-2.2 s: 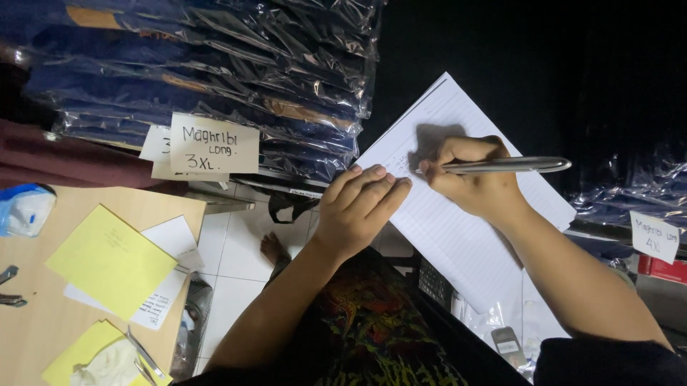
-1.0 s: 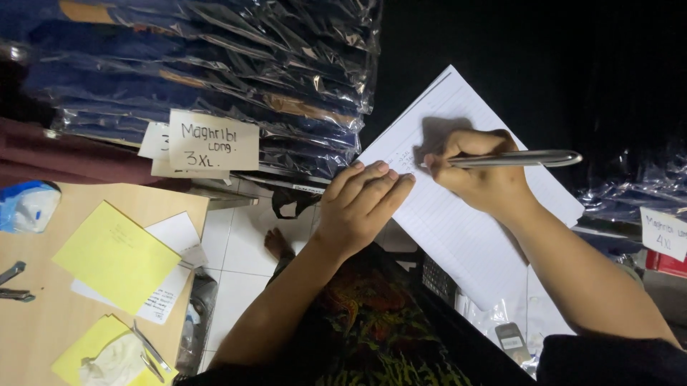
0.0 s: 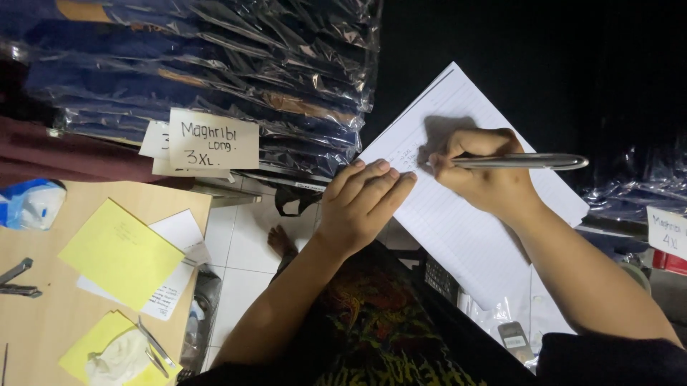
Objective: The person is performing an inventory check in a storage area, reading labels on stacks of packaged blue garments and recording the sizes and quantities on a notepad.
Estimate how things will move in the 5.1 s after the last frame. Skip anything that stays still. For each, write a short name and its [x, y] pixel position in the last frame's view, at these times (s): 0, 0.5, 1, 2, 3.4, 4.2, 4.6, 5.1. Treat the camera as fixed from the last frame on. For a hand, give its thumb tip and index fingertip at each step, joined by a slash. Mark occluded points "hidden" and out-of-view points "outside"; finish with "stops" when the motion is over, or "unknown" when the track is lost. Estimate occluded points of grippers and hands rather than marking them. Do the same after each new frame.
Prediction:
white lined notebook: [471, 183] [471, 183] [471, 183] [471, 183] [548, 167] [572, 159] [474, 174] [470, 171]
silver pen: [509, 162] [583, 126] [520, 154] [575, 123] outside outside [442, 296] [619, 181]
left hand: [402, 183]/[414, 177] [408, 182]/[419, 181] [422, 201]/[434, 193] [420, 196]/[432, 190] [484, 293]/[497, 246] [450, 307]/[459, 257] [411, 260]/[400, 213] [423, 218]/[424, 182]
right hand: [428, 149]/[455, 172] [516, 95]/[524, 114] [439, 153]/[459, 164] [499, 111]/[508, 121] [617, 246]/[653, 255] [644, 256]/[682, 268] [460, 254]/[453, 247] [547, 152]/[508, 165]

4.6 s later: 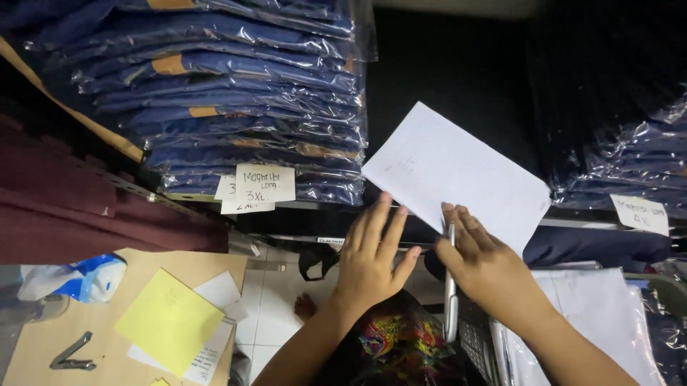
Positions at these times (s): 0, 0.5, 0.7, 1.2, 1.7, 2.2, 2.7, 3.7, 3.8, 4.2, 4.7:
silver pen: [451, 279] [547, 161] [499, 139] [480, 144] [474, 144] [476, 143] [478, 143] [479, 144] [488, 138] [522, 133] [578, 228]
left hand: [417, 246]/[400, 208] [422, 219]/[416, 189] [422, 211]/[420, 183] [411, 194]/[418, 176] [407, 194]/[419, 176] [406, 192]/[418, 177] [405, 191]/[418, 175] [407, 191]/[418, 177] [408, 191]/[419, 178] [423, 203]/[428, 191] [416, 198]/[427, 191]
right hand: [458, 244]/[448, 235] [493, 152]/[474, 168] [452, 143]/[445, 145] [426, 153]/[438, 156] [421, 147]/[437, 158] [422, 147]/[439, 156] [425, 148]/[440, 156] [422, 149]/[439, 157] [433, 142]/[445, 149] [469, 114]/[476, 120] [560, 225]/[512, 207]

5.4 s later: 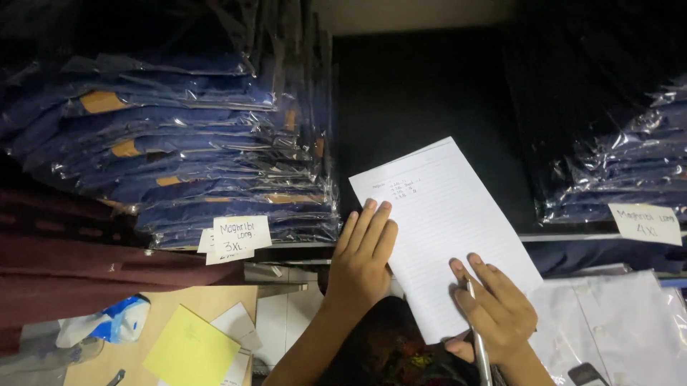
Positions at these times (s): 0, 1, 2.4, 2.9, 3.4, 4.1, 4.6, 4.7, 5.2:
white lined notebook: [442, 238] [440, 248] [453, 236] [456, 231] [455, 232] [450, 226] [476, 223] stops
silver pen: [478, 338] [406, 375] [573, 299] [578, 325] [528, 312] outside outside outside outside
left hand: [375, 244]/[395, 227] [381, 253]/[398, 235] [397, 245]/[405, 217] [392, 242]/[404, 218] [390, 245]/[410, 209] [410, 236]/[419, 182] [500, 269]/[530, 179] [618, 249]/[679, 160] outside
right hand: [448, 352]/[454, 292] [400, 322]/[408, 336] [527, 257]/[551, 251] [551, 254]/[556, 250] [492, 276]/[501, 266] [667, 293]/[667, 296] outside outside outside

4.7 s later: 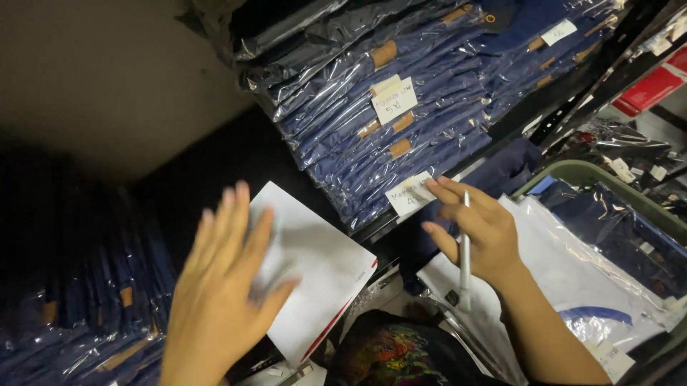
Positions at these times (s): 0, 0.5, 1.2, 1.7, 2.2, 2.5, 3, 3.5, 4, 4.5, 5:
silver pen: [465, 251] [372, 185] [360, 167] [341, 192] [344, 181] [338, 182] [337, 189] [337, 192] [324, 194] [323, 177] [318, 185]
left hand: [299, 273]/[269, 203] [327, 102]/[340, 44] [320, 89]/[338, 44] [315, 92]/[332, 51] [309, 84]/[330, 50] [308, 83]/[330, 51] [311, 97]/[330, 48] [314, 99]/[326, 44] [293, 79]/[327, 45] [282, 75]/[325, 43] [265, 92]/[317, 47]
right hand: [423, 223]/[443, 222] [350, 158]/[358, 159] [340, 160]/[346, 166] [322, 150]/[338, 164] [316, 147]/[350, 167] [319, 145]/[341, 163] [321, 143]/[334, 159] [322, 149]/[331, 169] [323, 152]/[319, 173] [330, 148]/[322, 158] [322, 137]/[316, 167]

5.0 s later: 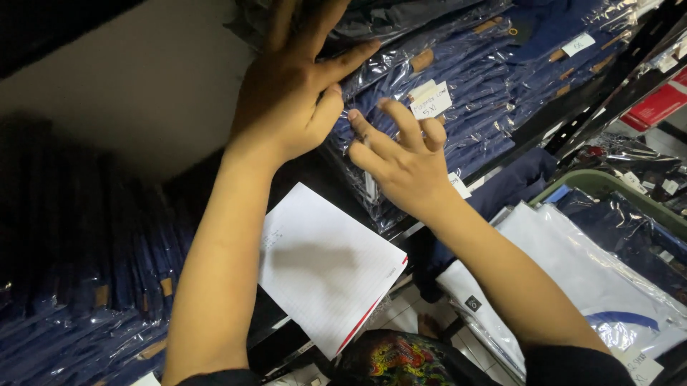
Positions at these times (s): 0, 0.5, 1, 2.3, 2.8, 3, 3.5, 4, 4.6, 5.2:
silver pen: [367, 172] [364, 164] [360, 149] [367, 126] [369, 132] [371, 135] [388, 134] [523, 173] [569, 154] [564, 139]
left hand: [326, 84]/[377, 44] [338, 91]/[379, 47] [344, 74]/[374, 21] [328, 72]/[301, 2] [347, 63]/[346, 36] [350, 55]/[353, 29] [378, 16]/[372, 10] [629, 66]/[617, 19] [571, 86]/outside [565, 59]/outside
right hand: [373, 127]/[366, 156] [367, 137]/[361, 147] [370, 123]/[362, 129] [389, 114]/[372, 108] [377, 107]/[370, 109] [383, 108]/[372, 111] [382, 122]/[379, 118] [510, 162]/[511, 135] [550, 137]/[559, 135] [548, 123]/[558, 123]

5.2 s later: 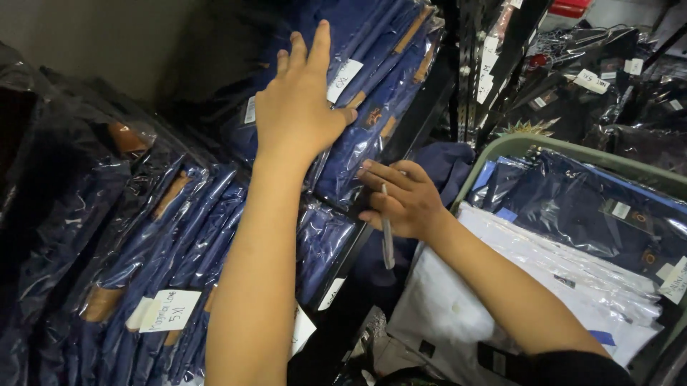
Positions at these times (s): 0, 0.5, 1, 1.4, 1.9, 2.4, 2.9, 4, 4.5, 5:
white lined notebook: outside outside outside outside outside outside outside outside outside [287, 384]
silver pen: [386, 225] [383, 220] [375, 221] [377, 224] [379, 226] [381, 226] [384, 234] hidden [420, 339] outside
bunch of bagged blue garments with 6XL label: [311, 62] [311, 62] [311, 62] [309, 50] [307, 45] [303, 42] [313, 79] hidden hidden hidden
left hand: [353, 112]/[323, 22] [354, 108]/[318, 24] [371, 125]/[327, 28] [330, 94]/[322, 29] [312, 71]/[316, 26] [304, 68]/[311, 28] [374, 122]/[326, 46] outside outside outside
right hand: [358, 215]/[376, 202] [356, 205]/[378, 197] [357, 195]/[358, 192] [353, 200]/[370, 204] [361, 197]/[363, 198] [362, 200]/[367, 197] [358, 220]/[369, 200] unknown

